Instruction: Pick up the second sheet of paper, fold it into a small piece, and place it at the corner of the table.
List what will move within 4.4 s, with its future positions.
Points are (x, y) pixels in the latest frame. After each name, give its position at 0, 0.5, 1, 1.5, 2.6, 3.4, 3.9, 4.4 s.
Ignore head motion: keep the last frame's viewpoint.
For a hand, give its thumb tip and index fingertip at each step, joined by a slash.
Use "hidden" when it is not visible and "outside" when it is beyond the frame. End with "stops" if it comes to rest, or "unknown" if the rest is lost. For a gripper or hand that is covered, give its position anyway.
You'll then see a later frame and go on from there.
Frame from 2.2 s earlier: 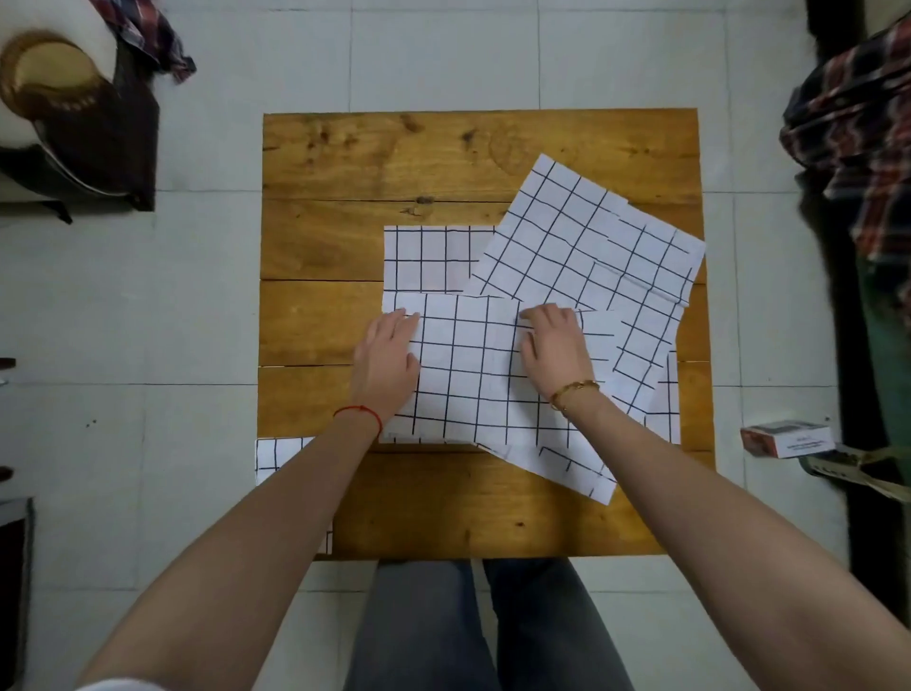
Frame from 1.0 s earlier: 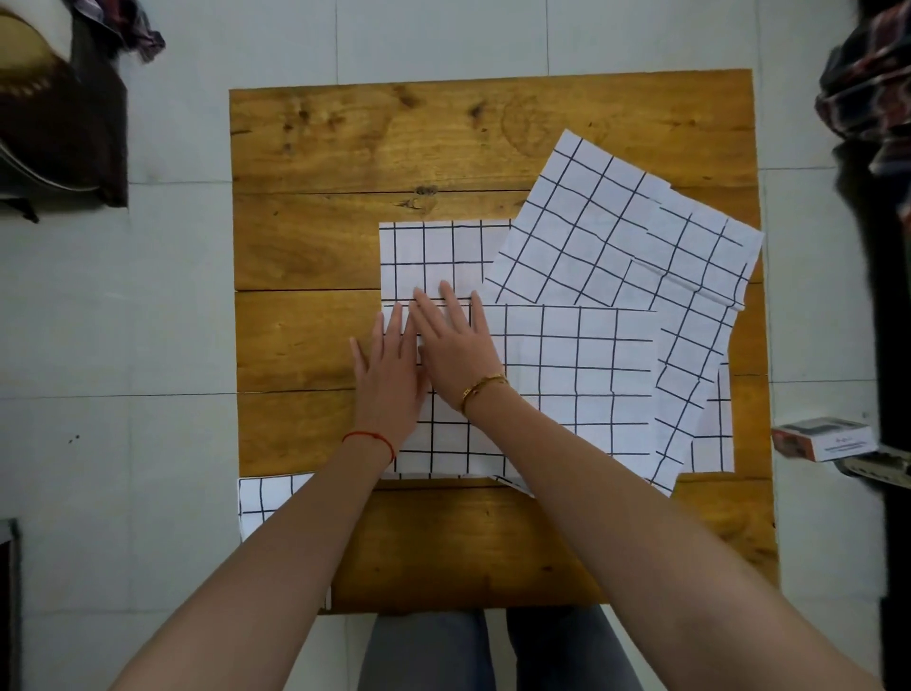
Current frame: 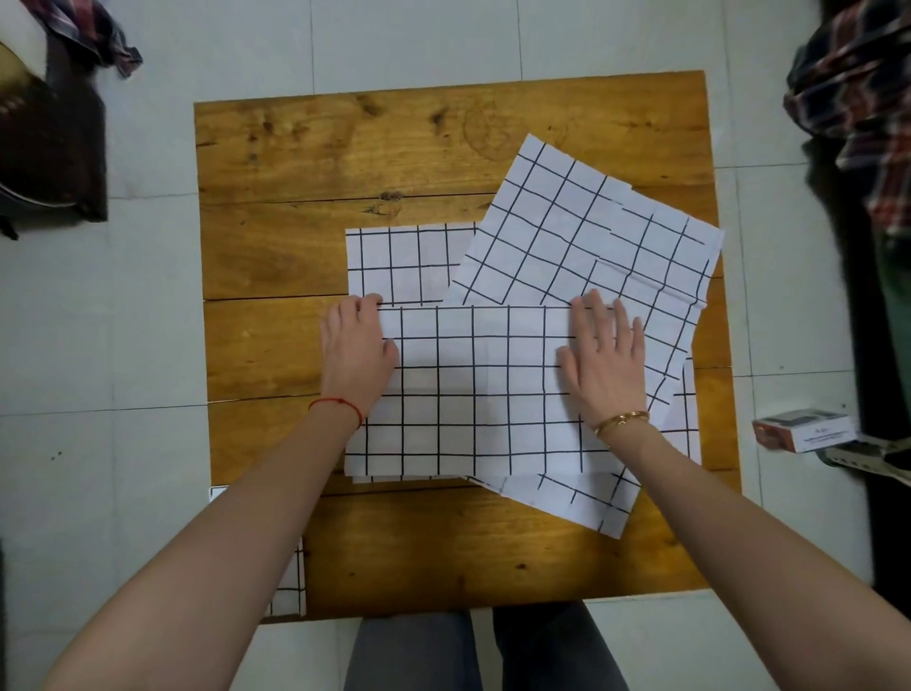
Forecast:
white grid-patterned sheet: (487, 390) (485, 392) (482, 392) (460, 401) (512, 401) (507, 400) (510, 397) (503, 401)
left hand: (383, 338)/(377, 299) (385, 328)/(374, 324) (370, 369)/(353, 385) (408, 362)/(398, 368) (465, 403)/(468, 352) (466, 378)/(453, 314) (467, 379)/(452, 315) (453, 431)/(447, 382)
right hand: (567, 347)/(582, 302) (499, 375)/(505, 317) (494, 375)/(503, 315) (452, 384)/(461, 321) (573, 358)/(574, 360) (490, 370)/(485, 323) (563, 356)/(574, 315) (504, 385)/(498, 341)

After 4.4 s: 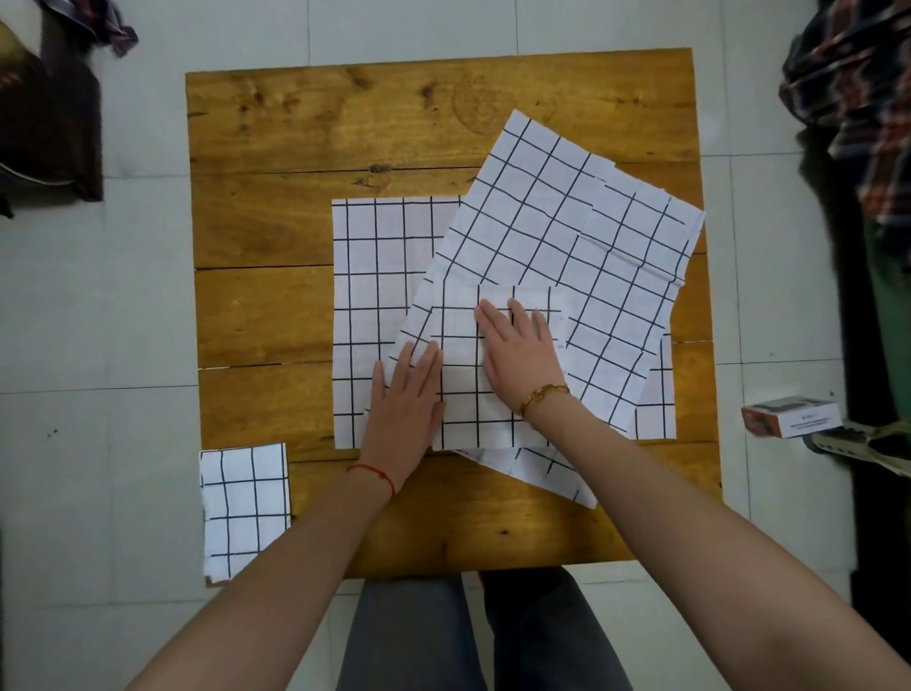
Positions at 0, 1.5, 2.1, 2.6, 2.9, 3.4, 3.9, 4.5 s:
white grid-patterned sheet: (488, 370) (499, 368) (502, 404) (507, 409) (498, 399) (487, 398) (500, 398) (498, 398)
left hand: (438, 400)/(433, 351) (437, 379)/(427, 372) (427, 388)/(417, 385) (437, 383)/(426, 372) (436, 397)/(430, 357) (445, 420)/(441, 360) (442, 436)/(436, 390) (441, 479)/(446, 428)
right hand: (489, 355)/(484, 312) (557, 368)/(566, 370) (582, 367)/(595, 372) (574, 367)/(584, 375) (560, 368)/(564, 343) (490, 405)/(482, 361) (539, 406)/(536, 364) (554, 467)/(544, 429)

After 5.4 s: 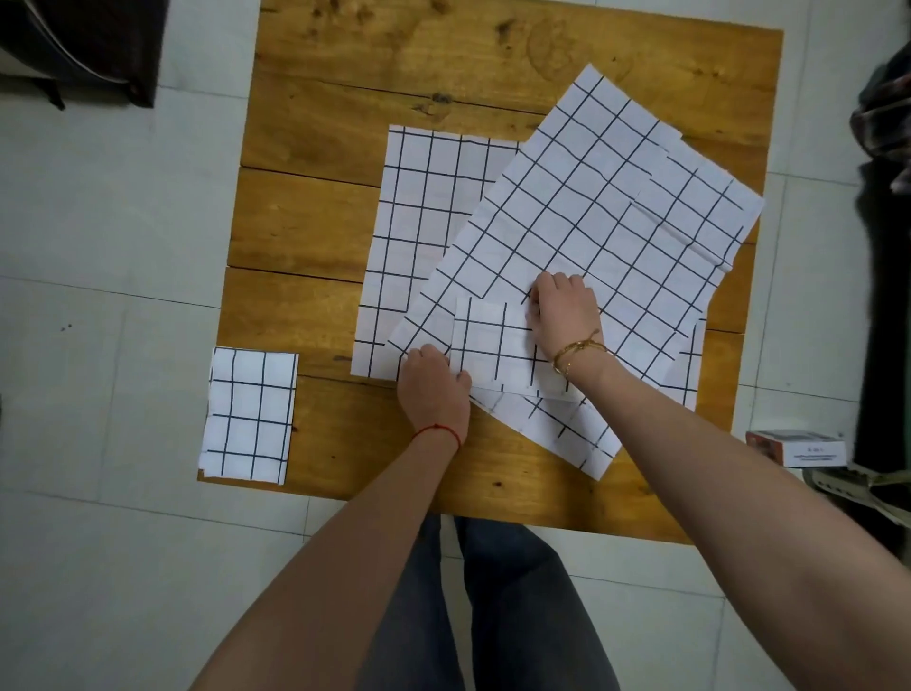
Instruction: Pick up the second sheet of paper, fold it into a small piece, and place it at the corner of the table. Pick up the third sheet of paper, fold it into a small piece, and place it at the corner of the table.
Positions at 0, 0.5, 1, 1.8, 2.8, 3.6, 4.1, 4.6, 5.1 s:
white grid-patterned sheet: (508, 349) (471, 345) (377, 387) (331, 427) (339, 428) stops
white grid-patterned sheet: (579, 264) (579, 264) (579, 264) (579, 264) (574, 282) (582, 280) (594, 271) (638, 247) (668, 231)
left hand: (462, 366)/(445, 361) (418, 347)/(407, 340) (333, 391)/(325, 372) (281, 427)/(282, 407) (451, 395)/(469, 374) (493, 422)/(510, 394) (505, 399)/(510, 395) (578, 330)/(578, 333) (635, 126)/(599, 139)
right hand: (541, 305)/(542, 293) (516, 319)/(517, 313) (422, 389)/(418, 384) (381, 428)/(386, 433) (578, 467)/(587, 452) (586, 462)/(589, 456) (618, 430)/(623, 431) (707, 388)/(697, 400) outside

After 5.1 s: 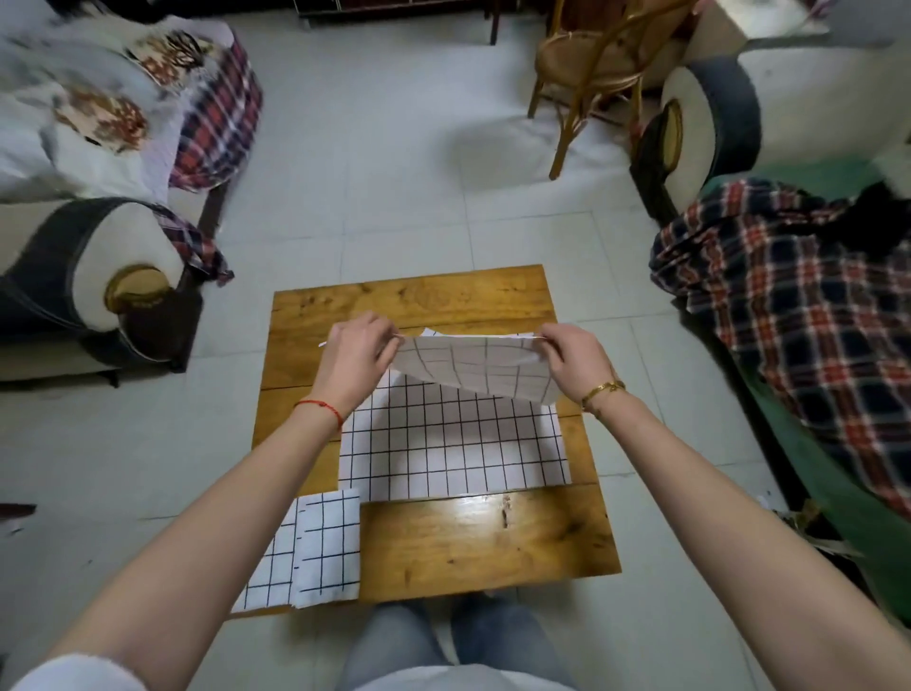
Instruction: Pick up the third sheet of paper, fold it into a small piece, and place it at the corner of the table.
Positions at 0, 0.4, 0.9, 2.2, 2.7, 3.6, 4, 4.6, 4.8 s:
white grid-patterned sheet: (470, 365) (440, 333) (406, 330) (410, 397) (415, 394) (422, 402) (426, 405) stops
left hand: (397, 339)/(393, 343) (332, 289)/(329, 288) (252, 312)/(258, 294) (333, 299)/(343, 296) (337, 363)/(350, 360) (364, 422)/(369, 402) (383, 410)/(372, 383) (381, 396)/(379, 368) (380, 391)/(379, 366)
right hand: (545, 344)/(540, 355) (538, 286)/(542, 302) (524, 270)/(531, 283) (481, 296)/(487, 307) (488, 354)/(484, 363) (467, 413)/(465, 396) (399, 395)/(393, 370) (394, 392)/(394, 369) (412, 386)/(415, 363)

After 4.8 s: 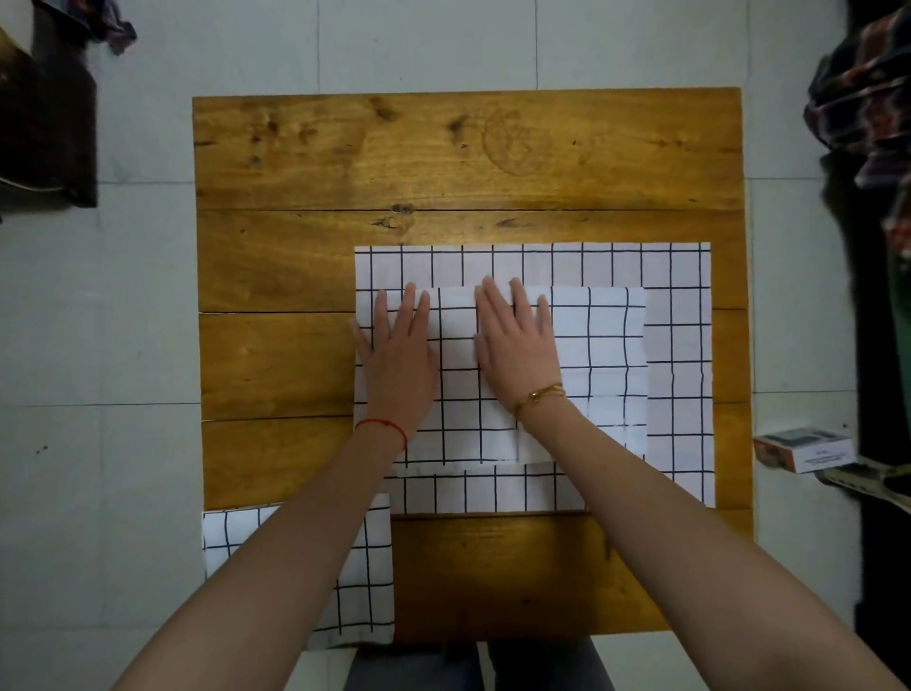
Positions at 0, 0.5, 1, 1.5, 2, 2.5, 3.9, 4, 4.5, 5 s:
white grid-patterned sheet: (512, 376) (512, 379) (515, 382) (512, 381) (510, 381) (481, 394) (531, 390) (536, 387) stops
left hand: (425, 341)/(422, 292) (421, 350)/(422, 297) (394, 384)/(381, 379) (400, 372)/(373, 365) (408, 372)/(393, 386) (419, 379)/(388, 306) (484, 409)/(487, 362) (484, 416)/(488, 367) (474, 373)/(480, 318) (473, 358)/(481, 299)
right hand: (481, 336)/(487, 290) (631, 334)/(645, 292) (514, 397)/(522, 333) (514, 395)/(524, 331) (510, 394)/(525, 328) (460, 402)/(480, 325) (599, 363)/(597, 371) (606, 359)/(602, 366) (536, 337)/(532, 302) (552, 346)/(556, 302)

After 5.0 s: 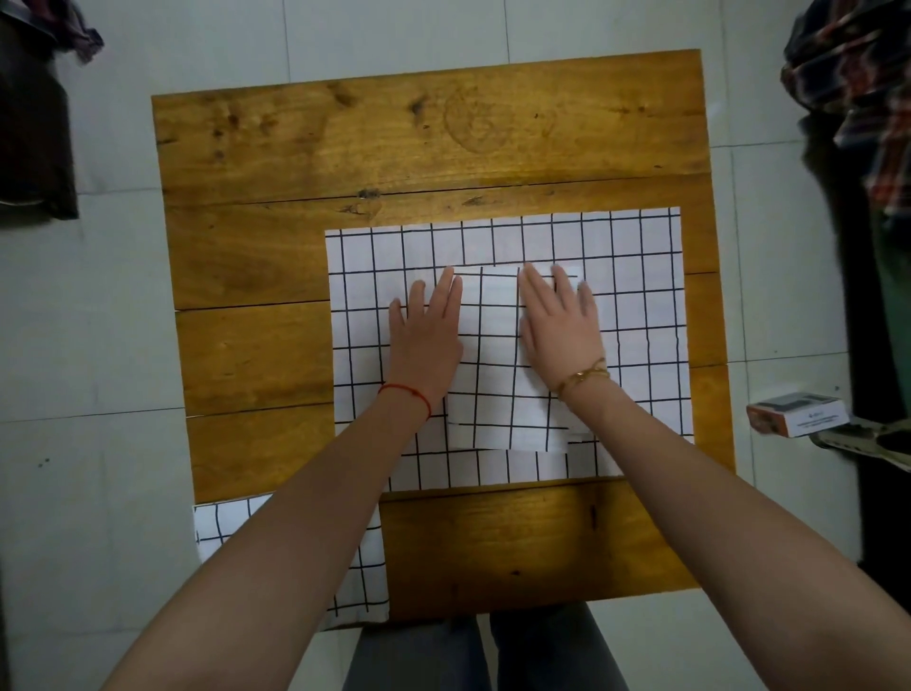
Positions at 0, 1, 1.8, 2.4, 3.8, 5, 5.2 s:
white grid-patterned sheet: (510, 358) (514, 363) (514, 365) (523, 363) (514, 382) stops
left hand: (449, 338)/(453, 279) (449, 446)/(451, 397) (451, 388)/(443, 368) (461, 363)/(444, 354) (461, 393)/(458, 344) (460, 442)/(466, 392) (470, 474)/(465, 423)
right hand: (526, 320)/(528, 277) (506, 336)/(500, 291) (588, 351)/(597, 349) (573, 350)/(593, 351) (540, 358)/(532, 325) (519, 428)/(513, 382) (499, 469)/(486, 423)

